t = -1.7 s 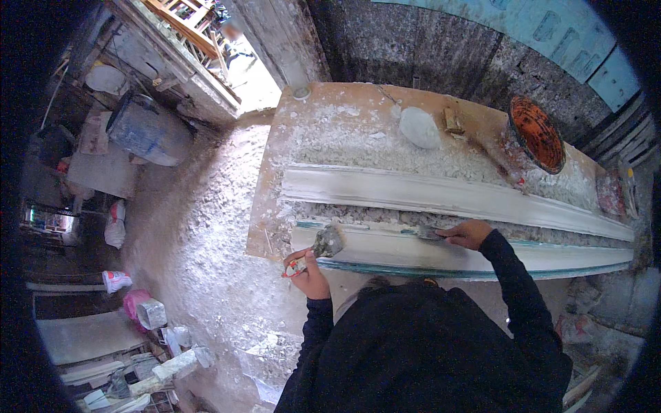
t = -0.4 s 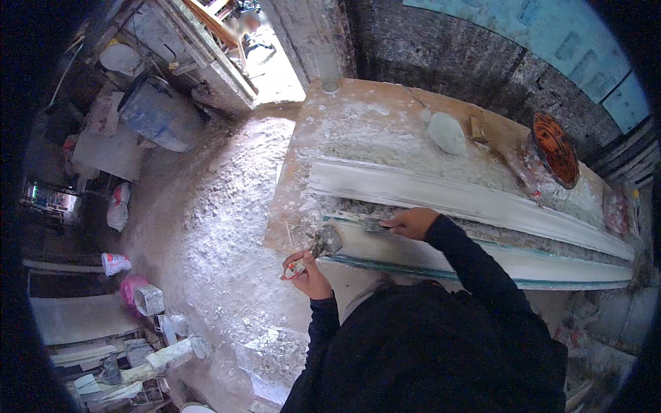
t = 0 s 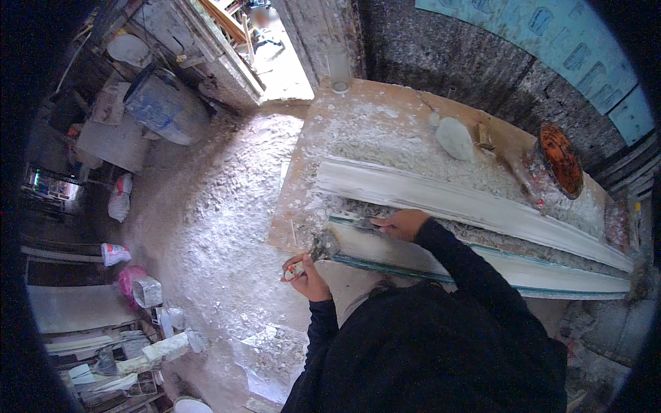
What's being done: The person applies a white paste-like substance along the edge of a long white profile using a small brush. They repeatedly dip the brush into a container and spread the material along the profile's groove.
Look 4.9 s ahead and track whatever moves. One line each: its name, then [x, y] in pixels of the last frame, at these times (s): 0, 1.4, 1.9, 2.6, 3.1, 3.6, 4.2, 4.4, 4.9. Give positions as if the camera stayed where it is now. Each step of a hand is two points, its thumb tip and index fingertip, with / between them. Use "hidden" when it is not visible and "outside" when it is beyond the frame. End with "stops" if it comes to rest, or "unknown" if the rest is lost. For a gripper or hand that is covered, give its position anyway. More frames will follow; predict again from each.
plaster-caked paintbrush with red loop: [318, 251] [301, 206] [390, 219] [328, 238] [339, 228] [340, 224] [337, 228] [328, 232] [302, 240]
metal putty knife: [367, 223] [471, 241] [468, 246] [464, 240] [499, 247] [496, 248] [481, 238] [470, 241] [461, 239]
left hand: [306, 256]/[302, 256] [286, 199]/[279, 196] [380, 210]/[375, 209] [311, 245]/[303, 247] [328, 243]/[317, 245] [331, 240]/[321, 243] [326, 246]/[317, 247] [316, 253]/[307, 256] [284, 259]/[276, 265]
right hand: [384, 230]/[374, 222] [477, 257]/[476, 243] [479, 254]/[474, 247] [476, 248]/[470, 242] [517, 259]/[507, 250] [513, 253]/[506, 248] [501, 244]/[494, 240] [489, 249]/[482, 243] [481, 247]/[473, 243]

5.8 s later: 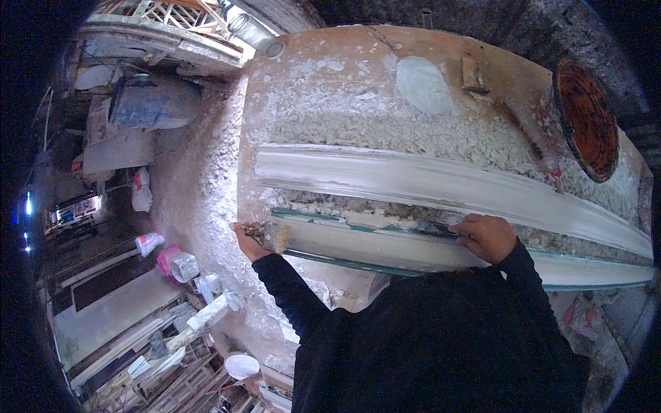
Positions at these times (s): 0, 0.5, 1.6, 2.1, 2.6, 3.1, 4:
plaster-caked paintbrush with red loop: [262, 233] [272, 228] [276, 226] [277, 221] [266, 227] [295, 254] [296, 238]
metal putty knife: [438, 228] [431, 227] [425, 228] [420, 228] [422, 229] [423, 223] [449, 222]
left hand: [234, 223]/[246, 222] [240, 220]/[251, 214] [244, 216]/[254, 212] [244, 214]/[254, 206] [237, 232]/[253, 217] [257, 266]/[273, 249] [259, 248]/[274, 236]
right hand: [461, 243]/[456, 231] [458, 242]/[450, 230] [450, 246]/[444, 233] [445, 246]/[439, 232] [445, 242]/[439, 228] [446, 236]/[439, 227] [465, 233]/[461, 224]

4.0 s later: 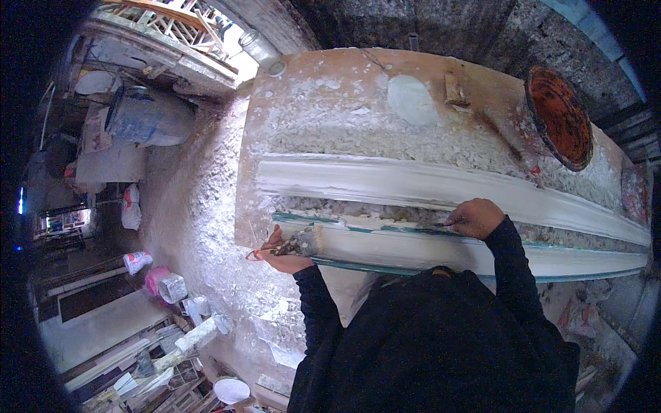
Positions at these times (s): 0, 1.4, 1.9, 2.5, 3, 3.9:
metal putty knife: [439, 222] [483, 226] [444, 224] [447, 221] [423, 225] [381, 219]
long plaster-filled mold with teal edges: [429, 250] [454, 251] [447, 251] [443, 253] [441, 254] [426, 252]
right hand: [455, 230]/[450, 223] [507, 236]/[497, 230] [464, 229]/[459, 227] [462, 228]/[460, 225] [440, 228]/[441, 226] [394, 223]/[399, 221]

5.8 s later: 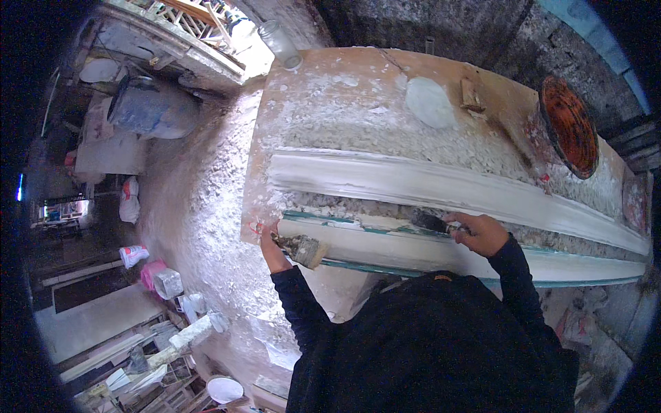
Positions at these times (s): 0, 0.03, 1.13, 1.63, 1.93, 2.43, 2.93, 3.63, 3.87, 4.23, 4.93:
metal putty knife: [434, 223] [433, 224] [434, 213] [466, 219] [479, 218] [443, 228] [448, 215] [443, 222] [431, 223] [434, 224] [425, 220]
left hand: [265, 227]/[281, 218] [264, 226]/[281, 218] [258, 231]/[280, 222] [253, 233]/[277, 221] [254, 231]/[276, 220] [251, 231]/[272, 226] [252, 234]/[266, 238] [253, 232]/[268, 236] [252, 232]/[267, 235] [251, 232]/[269, 233] [253, 230]/[272, 228]
right hand: [454, 235]/[450, 221] [453, 235]/[449, 220] [460, 218]/[456, 209] [482, 226]/[478, 217] [491, 224]/[485, 220] [466, 231]/[460, 224] [467, 224]/[461, 216] [460, 227]/[455, 219] [453, 229]/[449, 219] [450, 228]/[448, 220] [452, 227]/[448, 212]

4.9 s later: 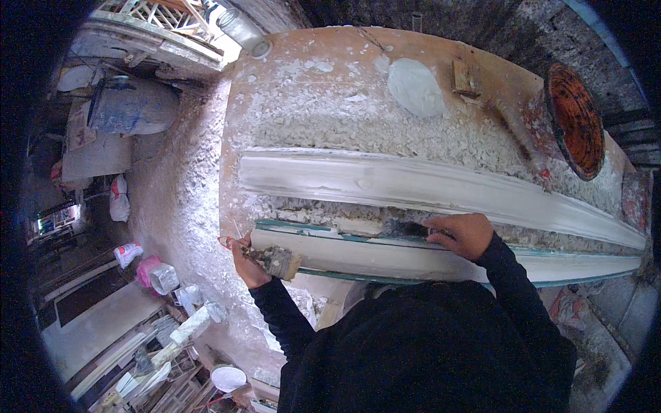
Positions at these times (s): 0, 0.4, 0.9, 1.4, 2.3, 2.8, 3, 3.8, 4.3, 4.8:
metal putty knife: [409, 228] [428, 218] [424, 214] [406, 228] [423, 221] [411, 222] [409, 223] [410, 223] [405, 227] [411, 224]
long plaster-filled mold with teal edges: [421, 262] [419, 262] [420, 257] [417, 259] [407, 260] [412, 259] stops
left hand: [230, 243]/[249, 239] [231, 242]/[254, 226] [236, 240]/[251, 240] [234, 240]/[250, 240] [237, 239]/[254, 233] stops
right hand: [439, 236]/[434, 218] [448, 237]/[445, 220] [447, 230]/[444, 215] [434, 235]/[430, 222] [436, 228]/[443, 222] [430, 227]/[440, 220] [429, 228]/[439, 222] [425, 232]/[434, 223] [423, 238]/[430, 227] [432, 234]/[427, 218]

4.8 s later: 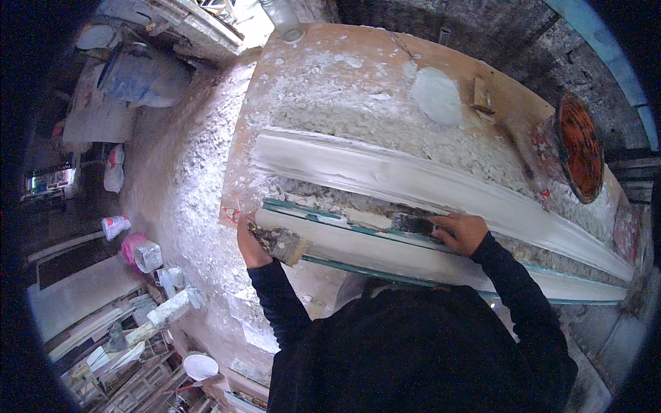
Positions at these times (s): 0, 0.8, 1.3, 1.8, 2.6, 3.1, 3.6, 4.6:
metal putty knife: [417, 224] [419, 226] [413, 224] [432, 221] [410, 225] [419, 222] [406, 223] [406, 220]
left hand: [240, 215]/[258, 209] [236, 219]/[251, 226] [237, 221]/[250, 228] [236, 221]/[249, 228] [235, 220]/[248, 227] [235, 221]/[248, 229] [237, 219]/[251, 225] [238, 219]/[253, 226]

